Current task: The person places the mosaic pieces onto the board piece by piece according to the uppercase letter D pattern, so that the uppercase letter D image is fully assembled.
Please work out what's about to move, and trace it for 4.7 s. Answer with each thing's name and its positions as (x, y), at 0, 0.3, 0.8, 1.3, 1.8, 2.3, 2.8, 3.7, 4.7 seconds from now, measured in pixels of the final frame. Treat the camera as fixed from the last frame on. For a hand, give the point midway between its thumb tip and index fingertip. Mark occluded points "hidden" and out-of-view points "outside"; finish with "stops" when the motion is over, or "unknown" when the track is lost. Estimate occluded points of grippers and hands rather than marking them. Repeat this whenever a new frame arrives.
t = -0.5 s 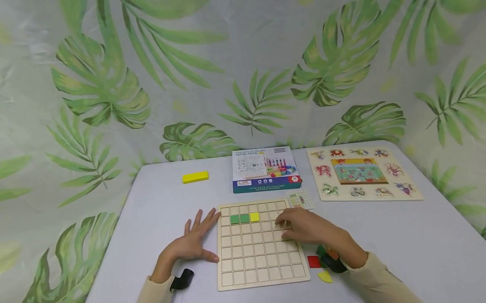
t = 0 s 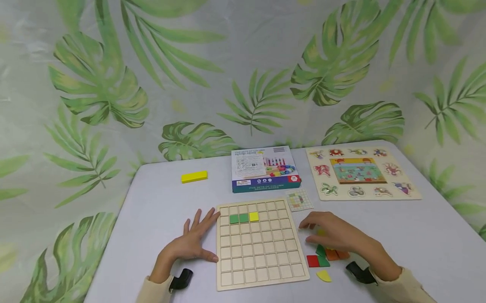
yellow square mosaic tile: (331, 243) (331, 243) (330, 240) (329, 239) (328, 239) (325, 238) (319, 233) (289, 229) (244, 225)
right hand: (304, 233) (316, 237) (326, 240) (324, 240) (321, 241) (318, 241) (314, 235) (287, 227) (244, 222)

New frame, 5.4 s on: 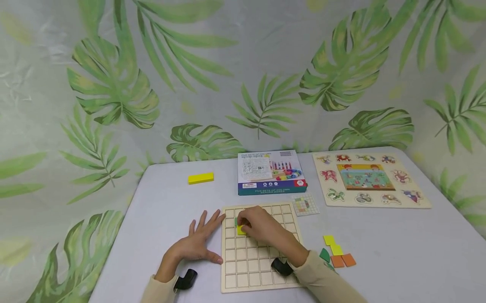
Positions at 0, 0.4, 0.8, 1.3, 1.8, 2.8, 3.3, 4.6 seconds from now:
right hand: (243, 226) (243, 231) (244, 233) (244, 234) (244, 233) (244, 233) (244, 230) (275, 230)

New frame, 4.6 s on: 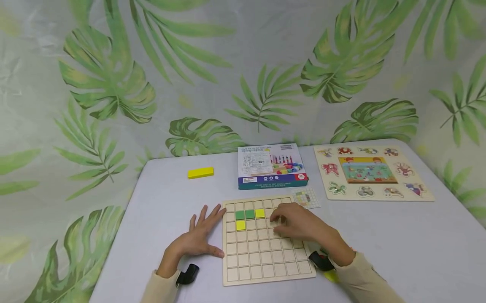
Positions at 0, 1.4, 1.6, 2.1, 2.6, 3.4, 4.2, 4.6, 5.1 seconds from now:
yellow square mosaic tile: hidden (329, 233) (329, 233) (329, 233) (329, 232) (321, 223) (292, 218) (280, 217) (265, 221)
right hand: (275, 225) (325, 234) (327, 234) (328, 233) (329, 234) (320, 225) (293, 214) (282, 214) (267, 217)

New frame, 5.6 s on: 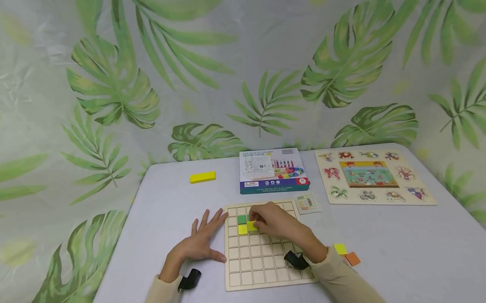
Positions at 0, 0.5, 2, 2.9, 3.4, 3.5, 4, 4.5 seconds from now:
yellow square mosaic tile: (252, 226) (247, 232) (244, 240) stops
right hand: (255, 223) (251, 230) (249, 239) (251, 241) (252, 238) (252, 237) (255, 232) (259, 234)

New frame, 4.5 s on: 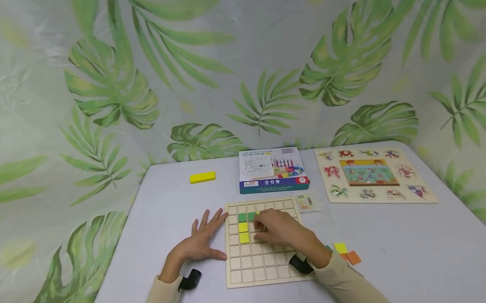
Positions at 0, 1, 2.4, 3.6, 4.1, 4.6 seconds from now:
yellow square mosaic tile: (341, 247) (341, 247) (341, 247) (339, 245) (333, 241) (315, 230)
right hand: (259, 233) (309, 241) (335, 246) (337, 245) (333, 243) (314, 229)

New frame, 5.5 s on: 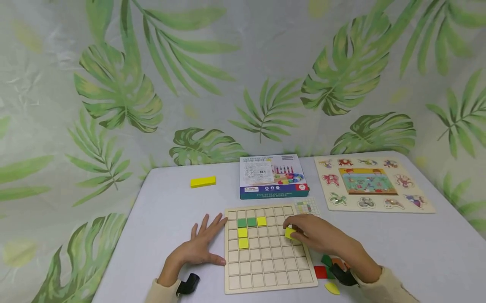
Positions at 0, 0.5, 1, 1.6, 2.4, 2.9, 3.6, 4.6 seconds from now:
yellow square mosaic tile: (290, 233) (275, 236) (262, 245) (248, 246) (244, 254) stops
right hand: (289, 231) (276, 234) (263, 243) (251, 244) (248, 249) (249, 252) (250, 253) (276, 252)

